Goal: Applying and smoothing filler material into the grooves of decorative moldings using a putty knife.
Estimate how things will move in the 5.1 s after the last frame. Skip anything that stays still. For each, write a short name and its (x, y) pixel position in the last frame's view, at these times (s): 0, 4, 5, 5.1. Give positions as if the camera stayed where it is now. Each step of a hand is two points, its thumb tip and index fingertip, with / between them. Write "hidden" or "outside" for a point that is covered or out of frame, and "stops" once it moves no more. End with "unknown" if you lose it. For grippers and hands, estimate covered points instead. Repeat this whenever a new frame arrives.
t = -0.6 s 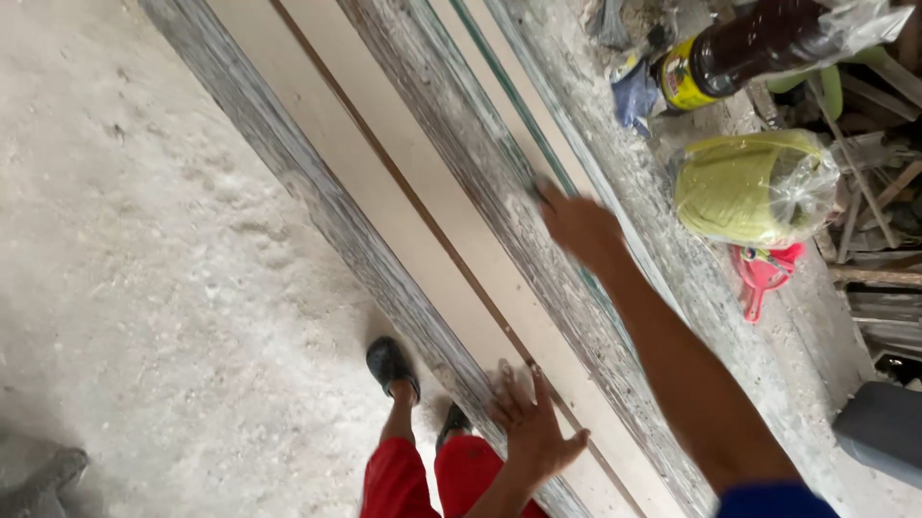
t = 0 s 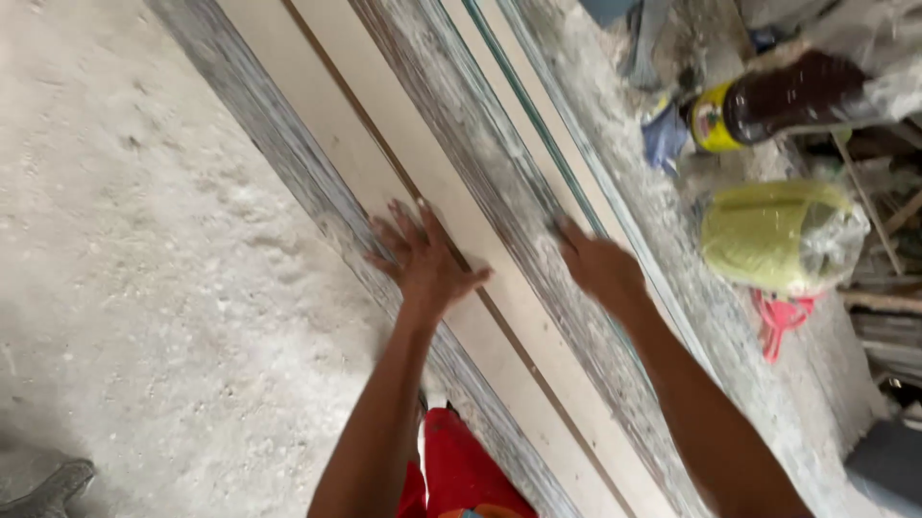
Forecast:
small dark putty knife: (559, 226) hidden (602, 252) (592, 275)
left hand: (492, 271)/(417, 199) (270, 283)/(261, 281) (274, 296)/(260, 292) (274, 297)/(254, 291)

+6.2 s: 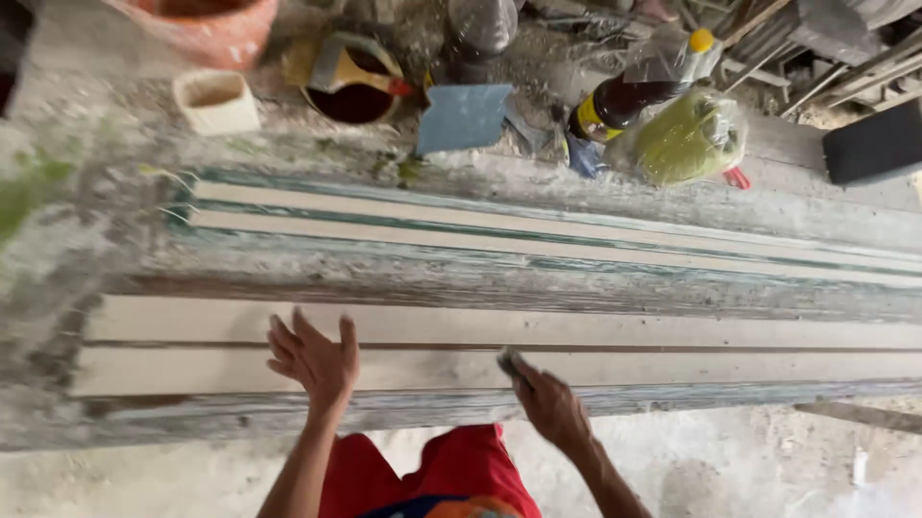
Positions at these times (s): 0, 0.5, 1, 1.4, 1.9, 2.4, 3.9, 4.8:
small dark putty knife: (513, 368) (533, 295) (506, 306) (507, 308) (469, 298) (436, 287) (286, 242) (226, 218)
left hand: (347, 315)/(299, 302) (339, 298)/(284, 307) (337, 319)/(287, 321) (340, 324)/(295, 327) (347, 326)/(302, 329) (355, 324)/(311, 325) (358, 311)/(318, 308) (341, 296)/(305, 296)
right hand: (516, 377)/(514, 351) (544, 313)/(525, 292) (518, 324)/(507, 312) (515, 324)/(501, 312) (482, 311)/(469, 295) (450, 301)/(448, 290) (305, 255)/(305, 244) (246, 232)/(246, 219)

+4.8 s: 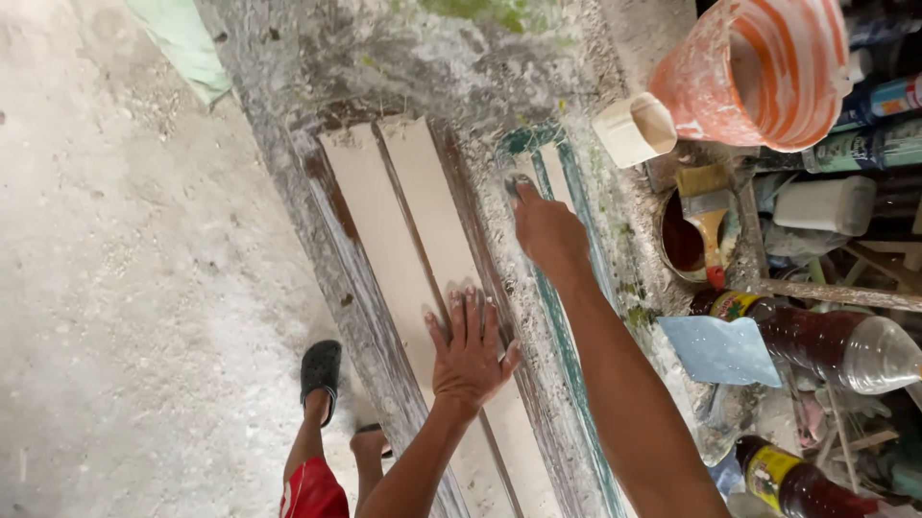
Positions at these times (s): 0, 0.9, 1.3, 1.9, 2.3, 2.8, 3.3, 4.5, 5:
small dark putty knife: (519, 187) (512, 167) (507, 154) (513, 122) (517, 131) (541, 224) (658, 496) (634, 427) (617, 438)
left hand: (513, 342)/(485, 302) (523, 333)/(492, 292) (524, 330)/(495, 292) (530, 326)/(498, 287) (532, 326)/(501, 286) (531, 329)/(498, 289) (540, 323)/(507, 283) (543, 325)/(516, 290) (538, 325)/(513, 293)
right hand: (522, 217)/(525, 202) (511, 190)/(514, 170) (506, 171)/(509, 154) (511, 143)/(516, 132) (516, 150)/(521, 137) (548, 242)/(552, 229) (657, 507)/(653, 491) (624, 435)/(632, 427) (619, 480)/(620, 449)

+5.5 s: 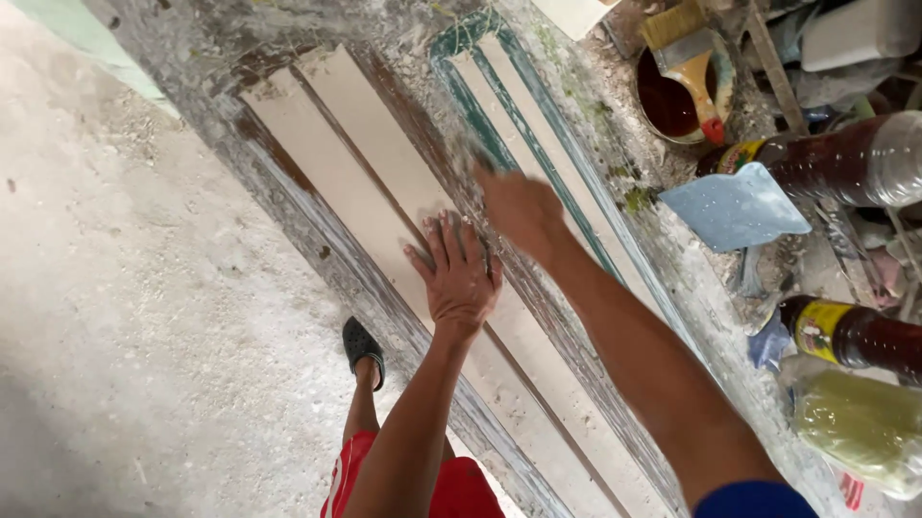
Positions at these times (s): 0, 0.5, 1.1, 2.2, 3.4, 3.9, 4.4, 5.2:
small dark putty knife: (478, 161) (531, 224) (477, 116) (417, 71) (563, 505) outside (625, 489) (627, 472)
left hand: (493, 257)/(465, 226) (498, 244)/(471, 212) (507, 238)/(481, 206) (513, 255)/(484, 215) (334, 355)/(292, 305) (367, 337)/(359, 289) (478, 339)/(435, 282) (524, 364)/(471, 306)
right hand: (506, 209)/(486, 185) (550, 256)/(526, 221) (493, 149)/(475, 120) (423, 106)/(428, 87) outside/(570, 512) outside (620, 514)/(629, 489) (624, 494)/(615, 468)

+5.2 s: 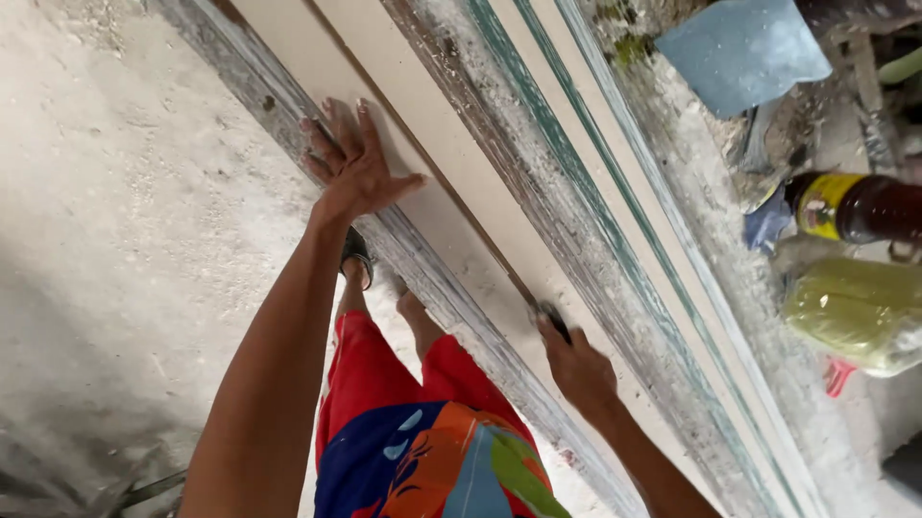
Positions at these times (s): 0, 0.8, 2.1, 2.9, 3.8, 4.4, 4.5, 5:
small dark putty knife: (553, 319) (504, 283) (472, 215) (419, 90) outside (387, 32) outside outside
left hand: (427, 179)/(361, 103) (416, 204)/(374, 125) (411, 196)/(380, 114) (418, 191)/(388, 110) (419, 182)/(395, 104) (421, 180)/(397, 105) (423, 183)/(400, 107) (433, 184)/(408, 106)
right hand: (547, 343)/(539, 314) (500, 308)/(494, 282) (471, 246)/(469, 222) (420, 126)/(422, 107) (369, 17)/(378, 8) (366, 33)/(378, 17) (359, 16)/outside outside

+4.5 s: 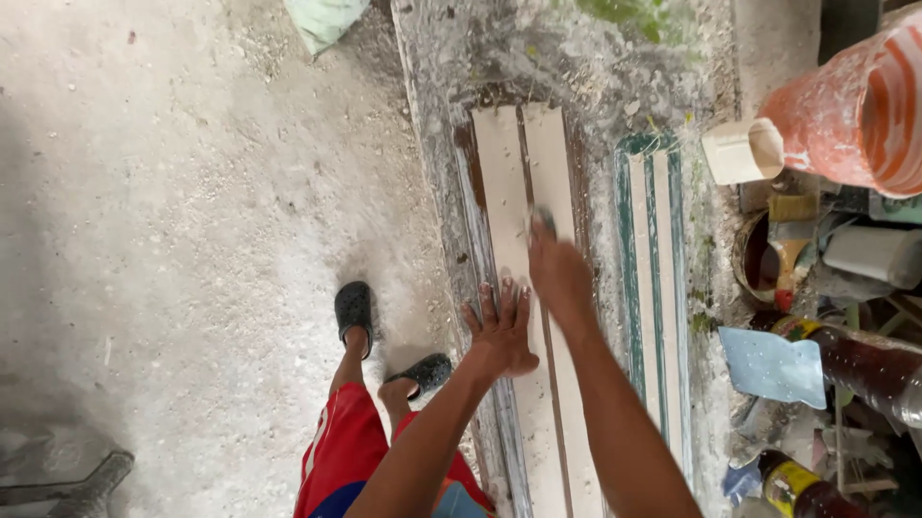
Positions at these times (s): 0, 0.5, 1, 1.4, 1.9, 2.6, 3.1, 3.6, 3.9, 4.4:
small dark putty knife: (543, 222) (529, 135) (526, 135) (528, 141) (526, 131) (544, 292) (584, 371) (574, 495) outside outside
left hand: (530, 361)/(521, 291) (536, 364)/(527, 293) (543, 363)/(530, 293) (540, 357)/(527, 287) (545, 359)/(535, 287) (528, 364)/(511, 294) (538, 350)/(523, 284) (531, 398)/(531, 350) outside/(528, 488) outside
right hand: (531, 230)/(534, 214) (521, 163)/(525, 151) (515, 158)/(520, 143) (520, 154)/(524, 139) (514, 146)/(520, 134) (538, 308)/(540, 300) (585, 395)/(579, 378) (571, 514)/(569, 502) outside outside

